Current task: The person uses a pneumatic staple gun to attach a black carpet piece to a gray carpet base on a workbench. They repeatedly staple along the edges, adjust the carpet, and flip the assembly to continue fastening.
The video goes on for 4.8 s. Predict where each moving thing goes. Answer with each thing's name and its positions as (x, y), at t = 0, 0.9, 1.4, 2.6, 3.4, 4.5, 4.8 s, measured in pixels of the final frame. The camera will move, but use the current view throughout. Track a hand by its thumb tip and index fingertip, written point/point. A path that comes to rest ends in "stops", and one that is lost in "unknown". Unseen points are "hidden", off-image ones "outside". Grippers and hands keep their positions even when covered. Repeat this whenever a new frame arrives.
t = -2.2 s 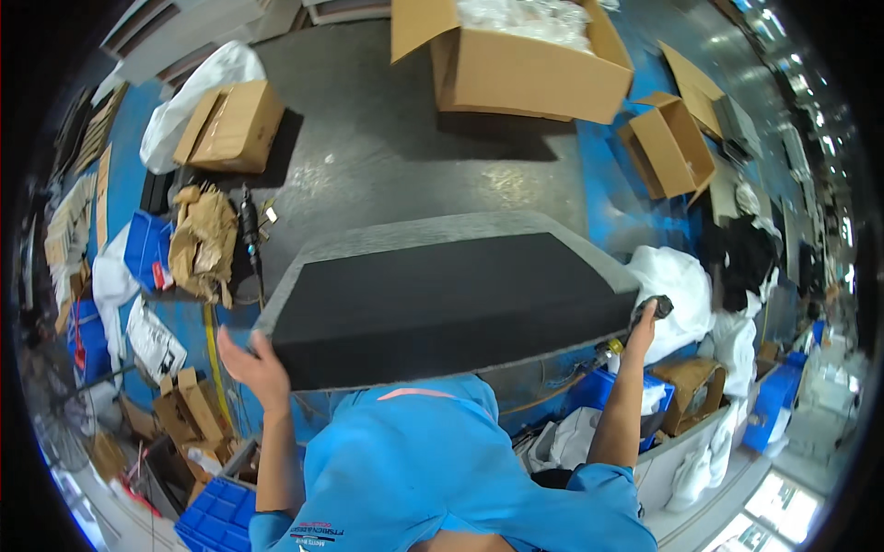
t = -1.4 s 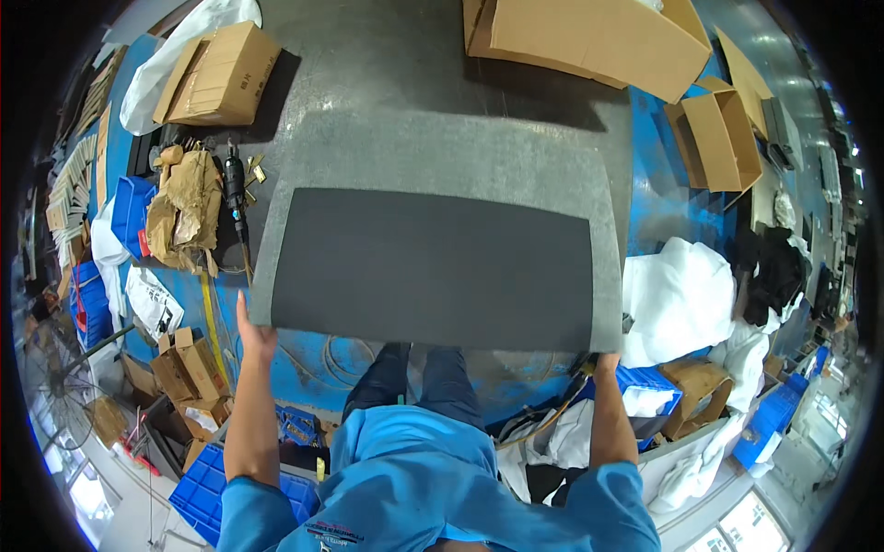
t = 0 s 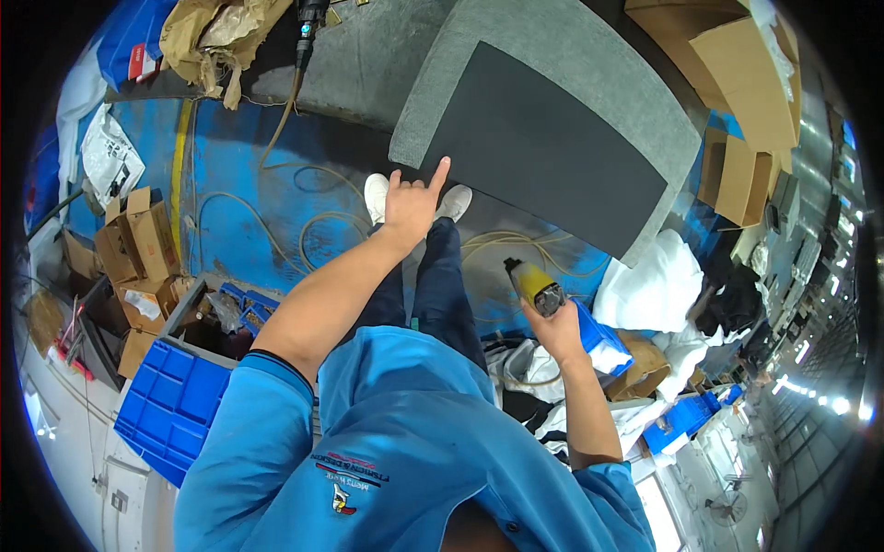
yellow pneumatic staple gun: (536, 287) (480, 178) (479, 172) (494, 201) (455, 165) (439, 167) (509, 190)
left hand: (420, 202)/(445, 158) (433, 202)/(453, 160) (440, 205)/(452, 167) (409, 200)/(428, 151) (415, 204)/(430, 151) (423, 204)/(429, 165) (420, 204)/(430, 160)
right hand: (524, 304)/(529, 289) (499, 200)/(482, 157) (490, 201)/(483, 160) (490, 224)/(498, 214) (472, 190)/(464, 148) (457, 191)/(453, 152) (499, 215)/(507, 191)

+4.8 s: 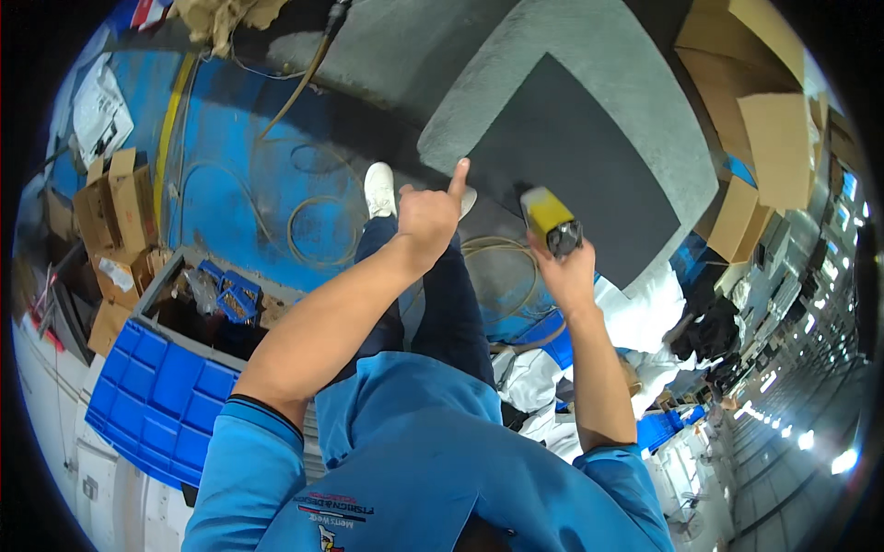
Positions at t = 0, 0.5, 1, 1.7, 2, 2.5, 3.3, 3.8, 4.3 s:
yellow pneumatic staple gun: (551, 221) (581, 289) (606, 254) (576, 255) (581, 255) (584, 254) (586, 134) (583, 125) (584, 119)
left hand: (440, 212)/(458, 166) (518, 125)/(541, 98) (485, 145)/(516, 107) (528, 142)/(555, 114) (508, 160)/(536, 133) (495, 139)/(521, 104) (505, 135)/(529, 102) (512, 134)/(535, 102) (513, 135)/(533, 106)
right hand: (529, 241)/(540, 216) (567, 302)/(572, 296) (598, 270)/(605, 248) (568, 273)/(574, 250) (573, 272)/(580, 247) (576, 271)/(585, 245) (589, 159)/(590, 117) (582, 139)/(584, 116) (582, 145)/(581, 105)

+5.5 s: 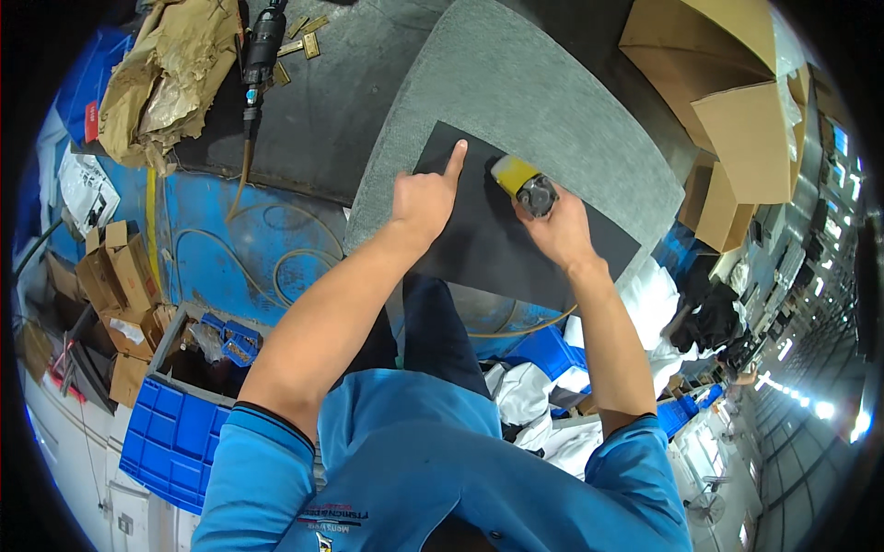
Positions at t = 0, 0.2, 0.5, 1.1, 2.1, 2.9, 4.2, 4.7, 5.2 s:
yellow pneumatic staple gun: (525, 185) (510, 160) (508, 161) (501, 154) (533, 195) (516, 150) (575, 357) (615, 354) (631, 293)
left hand: (433, 192)/(456, 141) (435, 191)/(455, 140) (441, 191)/(459, 140) (440, 192)/(458, 149) (438, 180)/(462, 129) (442, 183)/(466, 130) (557, 251)/(581, 225) (580, 265)/(596, 238) (579, 269)/(595, 243)
right hand: (520, 207)/(523, 171) (508, 182)/(519, 167) (508, 184)/(514, 163) (505, 185)/(506, 155) (521, 215)/(529, 188) (517, 174)/(518, 149) (567, 369)/(572, 360) (607, 362)/(608, 355) (629, 306)/(637, 280)

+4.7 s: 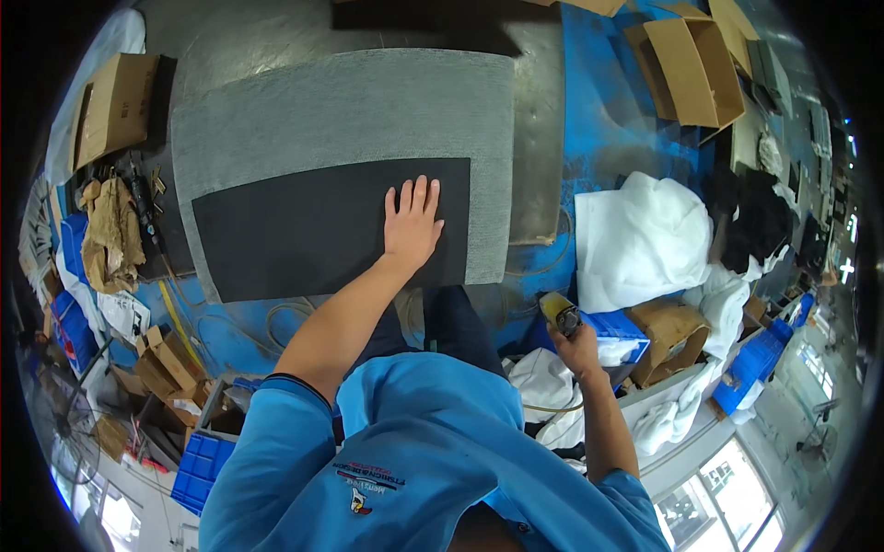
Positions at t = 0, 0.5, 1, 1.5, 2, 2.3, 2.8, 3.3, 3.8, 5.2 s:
yellow pneumatic staple gun: (561, 315) (507, 227) (478, 197) (478, 192) (463, 196) (499, 188) (484, 177) (476, 175) (464, 174) (474, 167)
left hand: (437, 224)/(433, 185) (437, 229)/(434, 190) (437, 231)/(439, 191) (440, 230)/(440, 192) (443, 231)/(443, 200) (441, 222)/(441, 178) (437, 219)/(437, 172) (440, 220)/(438, 170) (443, 216)/(444, 181) (441, 211)/(438, 160)
right hand: (548, 329)/(553, 319) (516, 244)/(503, 205) (485, 215)/(468, 182) (479, 212)/(464, 177) (472, 215)/(455, 178) (498, 213)/(487, 173) (490, 196)/(476, 161) (483, 193)/(469, 159) (472, 193)/(457, 159) (483, 183)/(469, 150)

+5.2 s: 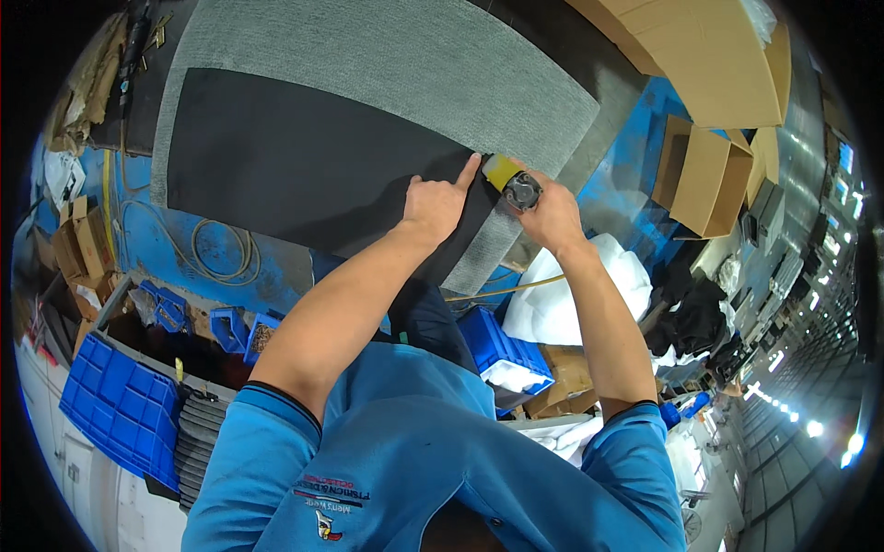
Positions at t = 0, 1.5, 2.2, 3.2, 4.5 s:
yellow pneumatic staple gun: (511, 182) (504, 336) (521, 329) (514, 328) (509, 266)
left hand: (447, 203)/(472, 152) (445, 257)/(478, 226) (439, 264)/(469, 221) (441, 266)/(469, 230) (444, 271)/(473, 232)
right hand: (513, 202)/(515, 164) (494, 346)/(506, 326) (511, 341)/(517, 329) (504, 340)/(509, 331) (507, 283)/(514, 249)

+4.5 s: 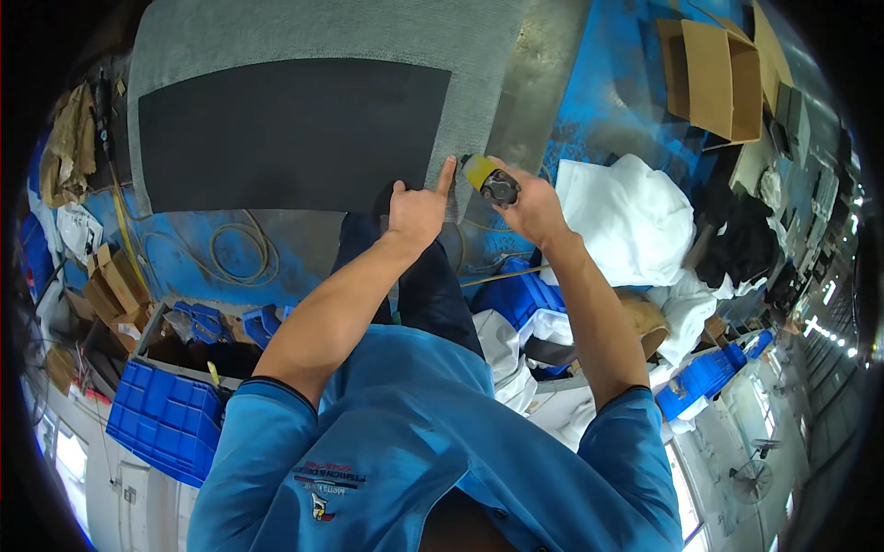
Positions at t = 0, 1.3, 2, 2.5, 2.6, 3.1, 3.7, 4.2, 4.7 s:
yellow pneumatic staple gun: (490, 181) (477, 181) (478, 178) (537, 205) (532, 212) (531, 214) (532, 213) (536, 203) (512, 119)
left hand: (428, 207)/(448, 158) (439, 209)/(451, 173) (441, 208)/(451, 175) (445, 167)/(465, 114) (440, 171)/(461, 121) (441, 159)/(460, 112) (442, 164)/(457, 107) stops
right hand: (495, 202)/(490, 159) (489, 202)/(475, 156) (492, 197)/(479, 155) (530, 228)/(535, 186) (527, 234)/(532, 190) (525, 235)/(533, 204) (527, 233)/(535, 198) (530, 223)/(537, 190) (516, 141)/(512, 112)

